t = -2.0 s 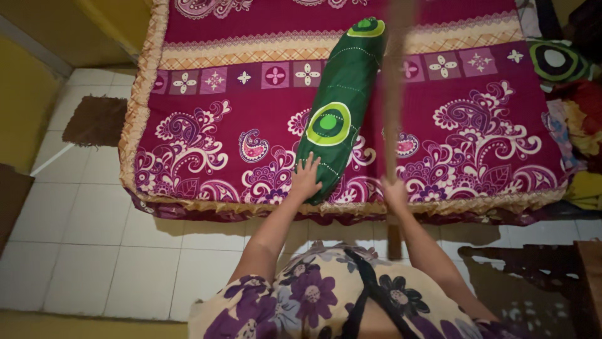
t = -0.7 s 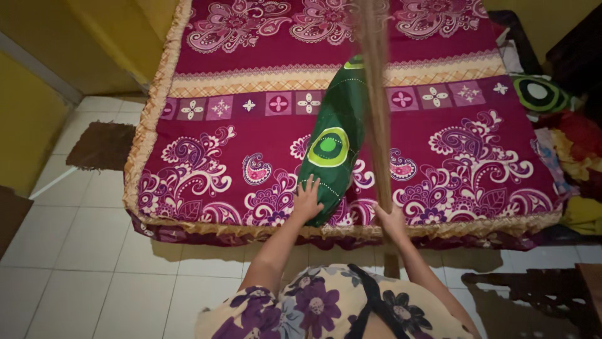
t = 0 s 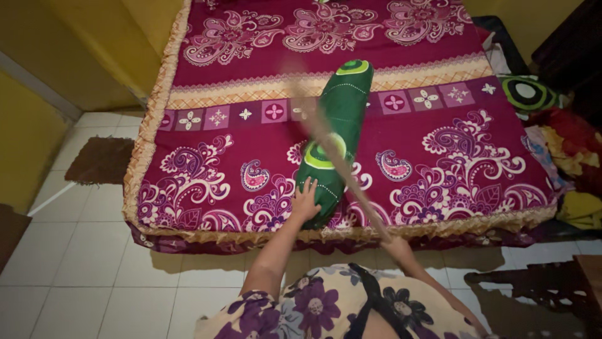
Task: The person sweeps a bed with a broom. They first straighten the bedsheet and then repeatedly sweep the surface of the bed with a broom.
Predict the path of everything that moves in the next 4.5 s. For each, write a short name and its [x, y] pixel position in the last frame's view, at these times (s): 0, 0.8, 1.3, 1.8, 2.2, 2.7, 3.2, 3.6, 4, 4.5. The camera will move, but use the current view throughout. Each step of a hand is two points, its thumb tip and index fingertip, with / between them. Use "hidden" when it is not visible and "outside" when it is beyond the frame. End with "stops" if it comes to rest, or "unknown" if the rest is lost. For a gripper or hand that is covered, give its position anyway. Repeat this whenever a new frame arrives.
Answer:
stick broom: [342, 169] [354, 141] [388, 127] [392, 128] [390, 134] [395, 127] [407, 132] [400, 151] [450, 104] [428, 119]
green patterned bolster pillow: [335, 139] [335, 143] [337, 143] [338, 142] [340, 143] [345, 148] [356, 150] [358, 150] [356, 118] [362, 131]
left hand: [320, 210]/[316, 181] [320, 205]/[315, 182] [324, 214]/[320, 184] [322, 212]/[318, 183] [328, 204]/[322, 182] [317, 193]/[311, 196] [325, 186]/[312, 192] [322, 168]/[319, 171] [347, 149]/[341, 153] [338, 159]/[335, 166]
right hand: [377, 237]/[382, 236] [373, 221]/[379, 220] [379, 199]/[383, 205] [380, 199]/[383, 204] [385, 201]/[388, 206] [397, 204]/[398, 211] [405, 205]/[407, 212] [407, 211]/[410, 221] [432, 151]/[433, 155] [420, 170]/[421, 176]

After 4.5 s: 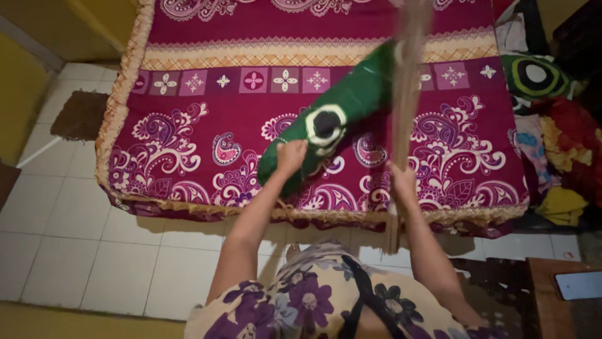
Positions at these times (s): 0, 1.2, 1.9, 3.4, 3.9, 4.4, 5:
stick broom: [404, 108] [363, 113] [339, 168] [359, 130] [340, 117] [329, 128] [314, 90]
green patterned bolster pillow: [334, 115] [331, 123] [342, 122] [326, 126] [318, 117] [316, 120] [324, 117]
left hand: [306, 143]/[303, 150] [300, 175]/[294, 160] [310, 172]/[303, 160] [317, 159]/[319, 129] [299, 169]/[313, 146] [305, 163]/[316, 161] [300, 125]/[303, 112]
right hand: [389, 163]/[390, 169] [368, 189]/[371, 192] [365, 221]/[374, 221] [362, 181]/[365, 190] [321, 172]/[327, 172] [306, 186]/[321, 188] [284, 175]/[297, 162]

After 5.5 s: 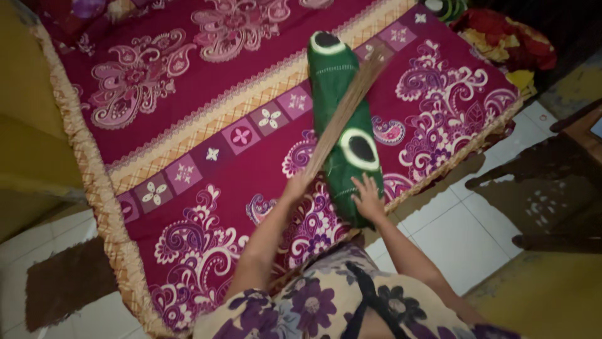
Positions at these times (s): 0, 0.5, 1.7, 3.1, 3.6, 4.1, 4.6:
stick broom: [329, 139] [336, 120] [336, 143] [306, 99] [304, 99] [321, 119] [309, 121]
left hand: [315, 174]/[309, 165] [309, 186]/[310, 184] [308, 223]/[303, 218] [284, 159]/[283, 170] [283, 162]/[280, 168] [286, 180]/[282, 186] [281, 186]/[280, 189]
right hand: [353, 197]/[354, 178] [354, 198]/[356, 179] [360, 204]/[359, 186] [356, 200]/[368, 187] stops

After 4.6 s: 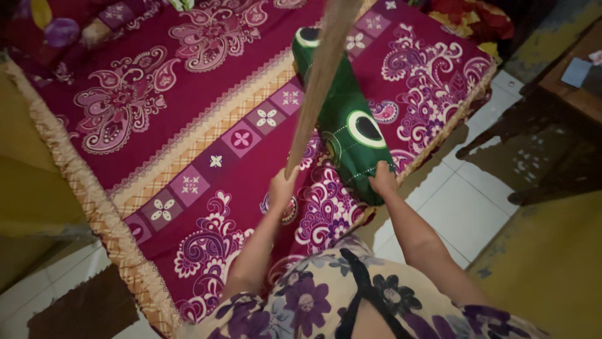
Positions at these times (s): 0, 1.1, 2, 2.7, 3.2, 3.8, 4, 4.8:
stick broom: [312, 104] [319, 110] [332, 106] [342, 115] [352, 118] [354, 112] [344, 153] [353, 126]
left hand: [295, 170]/[293, 175] [302, 167]/[294, 179] [302, 178]/[295, 187] [336, 169]/[328, 177] [347, 191]/[340, 203] [351, 200]/[339, 199] [348, 208]/[343, 219] [354, 207]/[341, 207]
right hand: [367, 176]/[378, 163] [369, 175]/[378, 163] [363, 174]/[372, 165] [368, 177]/[378, 173] [371, 177]/[379, 172] [373, 178]/[382, 174] [374, 178]/[383, 174] [375, 181]/[381, 179]

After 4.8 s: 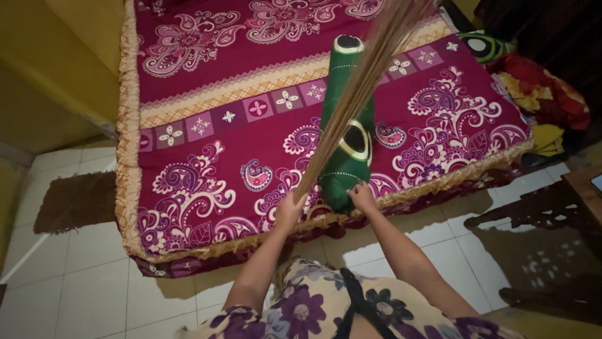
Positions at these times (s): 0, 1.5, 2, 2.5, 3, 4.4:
stick broom: [337, 127] [328, 130] [296, 120] [303, 111] [319, 121] [365, 101]
green patterned bolster pillow: [347, 122] [325, 106] [317, 119] [318, 116] [322, 118] [327, 124]
left hand: [306, 195]/[299, 193] [288, 149]/[282, 149] [288, 178]/[282, 174] [291, 167]/[276, 153] [305, 174]/[294, 172] [330, 186]/[327, 153]
right hand: [343, 188]/[351, 191] [356, 189]/[361, 187] [346, 196]/[353, 184] [344, 188]/[353, 188] [346, 185]/[355, 186] [364, 154]/[372, 161]

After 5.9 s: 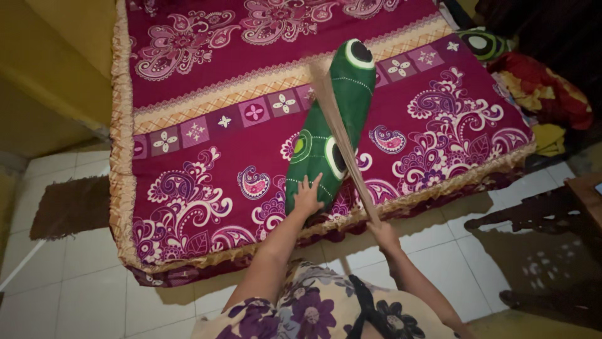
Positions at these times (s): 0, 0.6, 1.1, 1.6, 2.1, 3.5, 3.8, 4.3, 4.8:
stick broom: [350, 162] [348, 154] [344, 148] [352, 138] [376, 127] [316, 115] [313, 122] [330, 67] [287, 74]
green patterned bolster pillow: [330, 132] [328, 134] [330, 132] [331, 133] [332, 136] [275, 115] [278, 118] [270, 91] [254, 107]
left hand: [323, 206]/[320, 173] [320, 209]/[318, 176] [319, 210]/[317, 179] [317, 207]/[314, 180] [340, 202]/[335, 172] [269, 174]/[251, 160] [266, 187]/[264, 162] [228, 133]/[226, 123] [237, 156]/[235, 158]
right hand: [366, 221]/[369, 224] [363, 213]/[367, 216] [363, 221]/[365, 224] [375, 219]/[382, 218] [376, 197]/[380, 204] [325, 161]/[330, 166] [320, 170]/[324, 179] [317, 113]/[319, 120] [291, 117]/[295, 123]

